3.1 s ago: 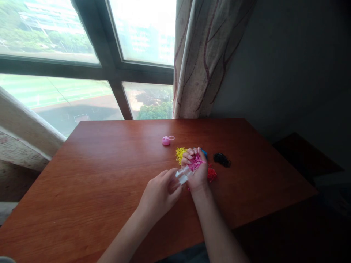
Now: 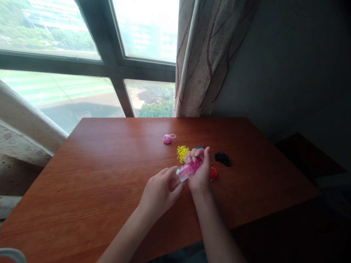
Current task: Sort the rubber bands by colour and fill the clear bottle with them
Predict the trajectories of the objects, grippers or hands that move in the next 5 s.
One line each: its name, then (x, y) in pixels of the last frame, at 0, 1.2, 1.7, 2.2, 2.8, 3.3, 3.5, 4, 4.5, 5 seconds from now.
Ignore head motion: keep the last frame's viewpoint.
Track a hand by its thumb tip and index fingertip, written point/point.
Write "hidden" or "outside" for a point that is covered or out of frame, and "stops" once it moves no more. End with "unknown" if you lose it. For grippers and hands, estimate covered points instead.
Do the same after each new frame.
bunch of pink rubber bands: (192, 167) (189, 169) (189, 170) (191, 170) (190, 170) (191, 167) (189, 170) (189, 169) (184, 174) (184, 173)
right hand: (208, 147)/(197, 157) (191, 154)/(192, 146) (189, 158)/(191, 152) (204, 146)/(198, 151) (204, 146)/(197, 153) (197, 156)/(196, 149) (193, 161)/(196, 150) (197, 155)/(198, 146) (188, 164)/(192, 152) (188, 154)/(183, 150)

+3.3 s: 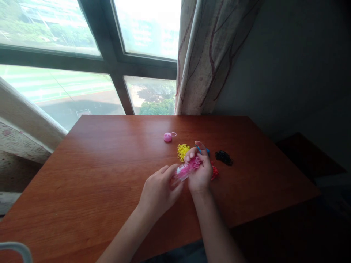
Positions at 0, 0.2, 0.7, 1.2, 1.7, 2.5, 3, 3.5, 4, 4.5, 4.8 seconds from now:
clear plastic bottle: (180, 174) (179, 175) (179, 175) (178, 175) (178, 176) (177, 176) (176, 173) (176, 173) (176, 176) (160, 166) (158, 166)
bunch of pink rubber bands: (191, 166) (189, 169) (190, 168) (185, 172) (184, 171) (180, 174) (176, 173) (175, 175) (175, 177) (154, 173) (152, 173)
small dark pink rubber band: hidden hidden hidden hidden hidden hidden hidden hidden (190, 186) (190, 186) (184, 190)
left hand: (178, 182)/(181, 170) (178, 181)/(181, 168) (179, 181)/(182, 168) (178, 181)/(181, 169) (177, 181)/(181, 167) (176, 182)/(180, 169) (177, 179)/(178, 170) (175, 180)/(178, 164) (177, 182)/(180, 168) (169, 171)/(166, 158) (166, 170)/(164, 158)
right hand: (197, 155)/(197, 147) (194, 160)/(197, 148) (197, 153)/(198, 145) (189, 163)/(193, 151) (189, 153)/(184, 148) (185, 151)/(177, 150) (191, 147)/(178, 151) (190, 151)/(174, 146) (203, 139)/(180, 137) (195, 186)/(186, 182) (190, 187)/(185, 194)

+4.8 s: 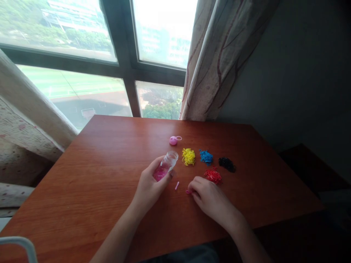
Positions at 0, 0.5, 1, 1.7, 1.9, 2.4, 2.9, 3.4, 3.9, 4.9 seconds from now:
clear plastic bottle: (166, 167) (163, 166) (175, 174) (169, 169) (171, 171) (171, 172) (176, 176) stops
bunch of pink rubber bands: (160, 173) (164, 179) (166, 179) (163, 175) (165, 176) (165, 177) (169, 181) stops
bunch of red rubber bands: (213, 176) (213, 176) (213, 176) (213, 176) (213, 176) (213, 176) (213, 176) (213, 176) (213, 176) (220, 173)
small light pink rubber band: (177, 186) (178, 188) (190, 170) hidden hidden hidden hidden hidden hidden hidden
left hand: (173, 171)/(172, 159) (169, 168)/(169, 159) (174, 177)/(179, 164) (178, 174)/(176, 161) (180, 176)/(178, 162) (179, 177)/(177, 163) (180, 181)/(181, 168) stops
right hand: (194, 190)/(190, 196) (181, 187)/(179, 190) (193, 171)/(191, 173) (206, 164)/(201, 165) (215, 162)/(211, 163) (215, 164)/(211, 164) (226, 174)/(220, 169) (217, 174)/(211, 164) (217, 172)/(215, 166) (203, 168)/(202, 172)

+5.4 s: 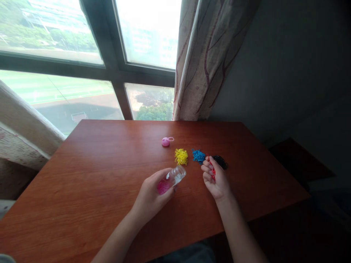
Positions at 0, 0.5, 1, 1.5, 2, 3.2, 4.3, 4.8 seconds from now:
clear plastic bottle: (171, 180) (173, 182) (174, 183) (174, 183) (179, 186) (174, 180) (176, 177) (176, 177)
bunch of pink rubber bands: (163, 186) (166, 188) (167, 189) (167, 189) (171, 192) (166, 187) stops
bunch of red rubber bands: (212, 171) (194, 162) (194, 164) (194, 168) (196, 166) (194, 162) stops
left hand: (174, 186)/(175, 173) (174, 189)/(178, 176) (175, 189)/(179, 176) (175, 189)/(179, 176) (178, 193)/(184, 180) (173, 186)/(177, 175) (174, 183)/(177, 173) (175, 183)/(178, 174)
right hand: (209, 158)/(209, 160) (195, 148)/(195, 156) (192, 151)/(195, 159) (192, 151)/(196, 161) (195, 150)/(197, 159) (195, 149)/(196, 156) (204, 147)/(198, 156) (200, 146)/(197, 154)

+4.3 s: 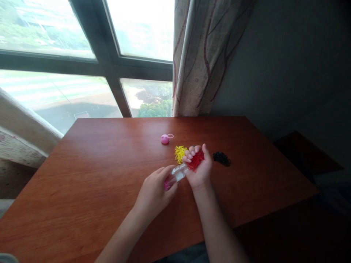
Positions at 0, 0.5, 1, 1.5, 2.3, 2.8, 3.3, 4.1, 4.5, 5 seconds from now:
bunch of pink rubber bands: (167, 184) (168, 185) (168, 187) (168, 189) (169, 185) (170, 186) (169, 188) (169, 186) (169, 189) (168, 191)
bunch of red rubber bands: (196, 160) (194, 161) (194, 162) (194, 163) (191, 164) (192, 163) (191, 167) (190, 167) (193, 168) (187, 176)
left hand: (174, 182)/(177, 172) (174, 182)/(178, 172) (175, 186)/(180, 174) (173, 188)/(179, 176) (176, 182)/(181, 173) (176, 184)/(182, 174) (175, 187)/(179, 178) (177, 184)/(181, 176) (174, 188)/(179, 180) (175, 191)/(180, 182)
right hand: (205, 143)/(199, 154) (200, 143)/(198, 151) (203, 142)/(199, 154) (204, 143)/(197, 156) (195, 149)/(192, 150) (200, 147)/(194, 152) (201, 147)/(195, 158) (194, 149)/(191, 150) (201, 147)/(195, 154) (196, 148)/(192, 155)

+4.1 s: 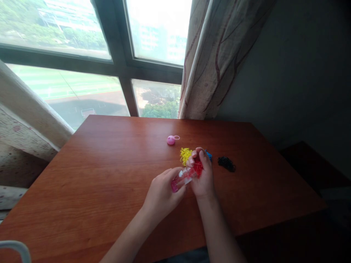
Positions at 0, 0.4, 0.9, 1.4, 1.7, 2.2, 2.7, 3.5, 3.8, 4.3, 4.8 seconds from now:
bunch of red rubber bands: (197, 169) (200, 170) (194, 178) (197, 171) (195, 170) (196, 173) (193, 170) (196, 169) (193, 172) (193, 172) (190, 174)
left hand: (182, 185)/(187, 177) (180, 189)/(184, 181) (181, 192)/(186, 184) (183, 189)/(186, 182) (184, 186)/(188, 179) (182, 191)/(188, 181) (185, 186)/(189, 178) (185, 188)/(188, 179) (184, 188)/(188, 178) (183, 186)/(187, 174) (184, 186)/(188, 173)
right hand: (201, 152)/(198, 152) (209, 150)/(202, 156) (204, 151)/(199, 157) (208, 151)/(201, 158) (206, 153)/(199, 157) (207, 150)/(198, 158) (199, 155)/(199, 152) (209, 153)/(198, 149) (199, 157)/(201, 143) (198, 159)/(193, 151) (195, 165)/(197, 148)

